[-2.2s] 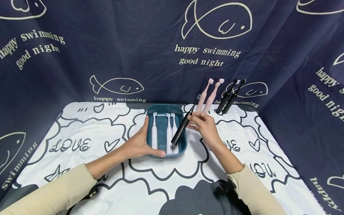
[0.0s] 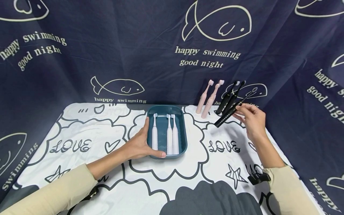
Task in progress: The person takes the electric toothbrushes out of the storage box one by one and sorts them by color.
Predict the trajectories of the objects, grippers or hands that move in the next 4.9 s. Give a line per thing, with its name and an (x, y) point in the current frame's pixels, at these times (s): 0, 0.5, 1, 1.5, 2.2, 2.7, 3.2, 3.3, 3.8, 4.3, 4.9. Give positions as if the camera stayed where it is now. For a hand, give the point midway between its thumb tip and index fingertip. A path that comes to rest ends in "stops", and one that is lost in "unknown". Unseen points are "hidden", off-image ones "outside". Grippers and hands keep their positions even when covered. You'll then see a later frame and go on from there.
black electric toothbrush: (232, 111) (234, 110) (234, 108) (232, 104) stops
right hand: (241, 105) (243, 105) (241, 104) (239, 101) (238, 101) (238, 102) (238, 104) (240, 105) (239, 111) (224, 114) (208, 117)

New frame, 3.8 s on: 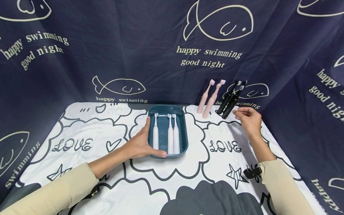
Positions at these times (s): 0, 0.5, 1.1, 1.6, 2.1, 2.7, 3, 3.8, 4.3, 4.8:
right hand: (240, 110) (225, 114) (209, 117) (199, 119) (190, 120) (180, 123) (179, 124) (180, 131) (179, 125) (180, 122)

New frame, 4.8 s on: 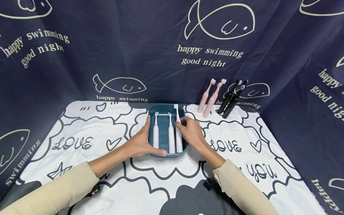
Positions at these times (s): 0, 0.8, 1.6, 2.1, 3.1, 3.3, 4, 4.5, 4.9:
white electric toothbrush: (178, 128) (183, 121) (191, 115) (200, 109) (221, 106) (221, 107) (219, 112) stops
right hand: (180, 121) (187, 114) (197, 110) (208, 105) (226, 102) (227, 103) (224, 108) (223, 110) (223, 114)

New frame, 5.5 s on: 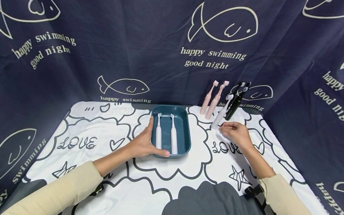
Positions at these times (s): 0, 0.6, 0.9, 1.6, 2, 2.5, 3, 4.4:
white electric toothbrush: (174, 134) (174, 134) (174, 134) (174, 134) (174, 134) (174, 134) (172, 135) (164, 133)
right hand: (225, 126) (217, 130) (212, 129) (202, 123) (192, 121) (178, 125) (172, 130) (167, 136)

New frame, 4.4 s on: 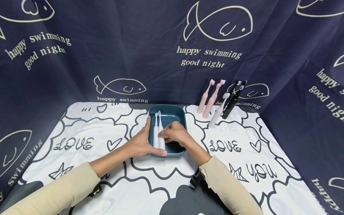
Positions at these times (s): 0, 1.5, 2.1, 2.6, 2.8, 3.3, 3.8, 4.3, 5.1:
white electric toothbrush: (161, 132) (174, 125) (185, 122) (194, 121) (199, 119) (208, 117) (217, 117) (228, 115) (228, 113)
right hand: (164, 136) (178, 124) (190, 121) (200, 120) (204, 119) (212, 118) (221, 118) (233, 116) (232, 113)

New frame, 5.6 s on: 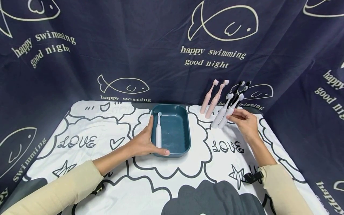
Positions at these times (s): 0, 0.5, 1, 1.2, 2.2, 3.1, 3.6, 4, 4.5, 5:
right hand: (232, 114) (231, 115) (232, 119) (231, 123) (210, 128) (195, 121) (185, 121) (176, 123) (168, 125) (164, 129)

